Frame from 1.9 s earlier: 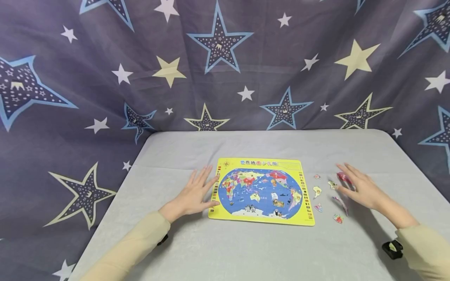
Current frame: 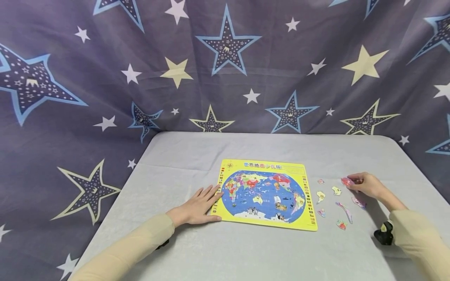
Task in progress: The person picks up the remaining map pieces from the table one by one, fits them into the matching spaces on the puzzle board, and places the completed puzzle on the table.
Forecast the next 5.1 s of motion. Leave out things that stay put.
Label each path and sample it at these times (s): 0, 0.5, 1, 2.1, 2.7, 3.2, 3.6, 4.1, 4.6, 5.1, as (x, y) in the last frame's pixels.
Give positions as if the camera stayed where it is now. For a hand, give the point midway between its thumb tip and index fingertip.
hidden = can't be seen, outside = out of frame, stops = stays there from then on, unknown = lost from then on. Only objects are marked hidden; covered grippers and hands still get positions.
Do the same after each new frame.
large red map piece: (347, 182) (348, 182) (346, 178) (303, 173) (288, 175) (284, 177) (282, 178) stops
right hand: (341, 181) (341, 181) (340, 176) (298, 170) (284, 171) (277, 173) (274, 173) (274, 174) stops

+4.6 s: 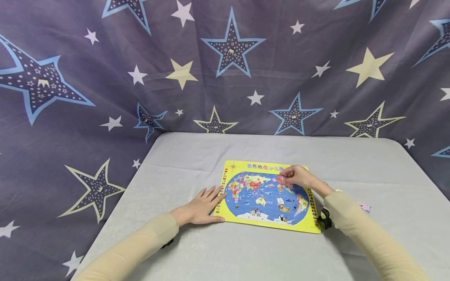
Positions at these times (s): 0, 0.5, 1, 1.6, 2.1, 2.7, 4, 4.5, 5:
right hand: (276, 177) (277, 178) (279, 178) (303, 181) (315, 188) (318, 204) (318, 215) stops

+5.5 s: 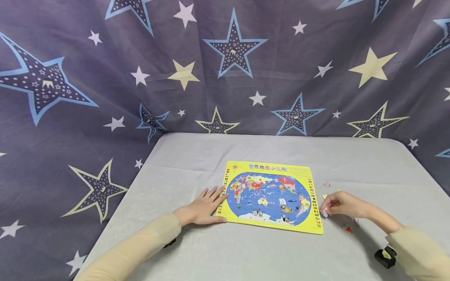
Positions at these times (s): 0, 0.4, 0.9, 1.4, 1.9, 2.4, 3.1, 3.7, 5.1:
small pink and blue map piece: (324, 212) (306, 205) (285, 200) (266, 196) (252, 196) (244, 196) (239, 198) stops
right hand: (318, 211) (301, 203) (281, 198) (262, 195) (248, 196) (240, 195) (234, 196) (233, 197) (232, 199)

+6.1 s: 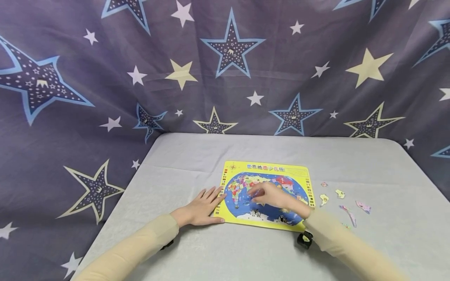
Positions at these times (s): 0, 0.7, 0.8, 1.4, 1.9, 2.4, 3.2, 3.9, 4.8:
right hand: (245, 197) (275, 193) (279, 193) (305, 198) (321, 210) (333, 225) stops

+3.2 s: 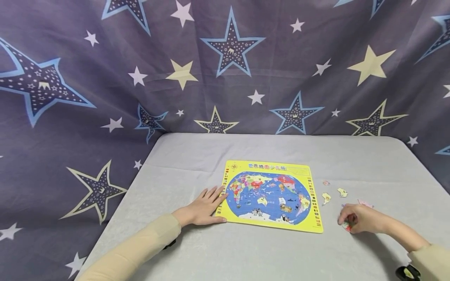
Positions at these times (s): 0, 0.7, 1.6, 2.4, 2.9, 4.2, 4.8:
red and green map piece: (347, 226) (347, 226) (345, 221) (293, 203) (274, 194) (238, 191) (236, 191)
right hand: (338, 228) (338, 228) (337, 225) (288, 201) (268, 195) (234, 190) (231, 191)

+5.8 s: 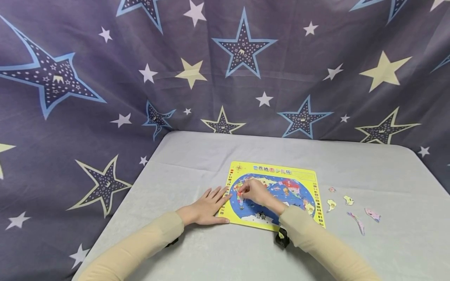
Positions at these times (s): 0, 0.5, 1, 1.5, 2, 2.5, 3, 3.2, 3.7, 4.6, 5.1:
right hand: (234, 194) (235, 195) (238, 195) (249, 195) (263, 196) (280, 195) (306, 195) (314, 196) (322, 203) (321, 204) (325, 199)

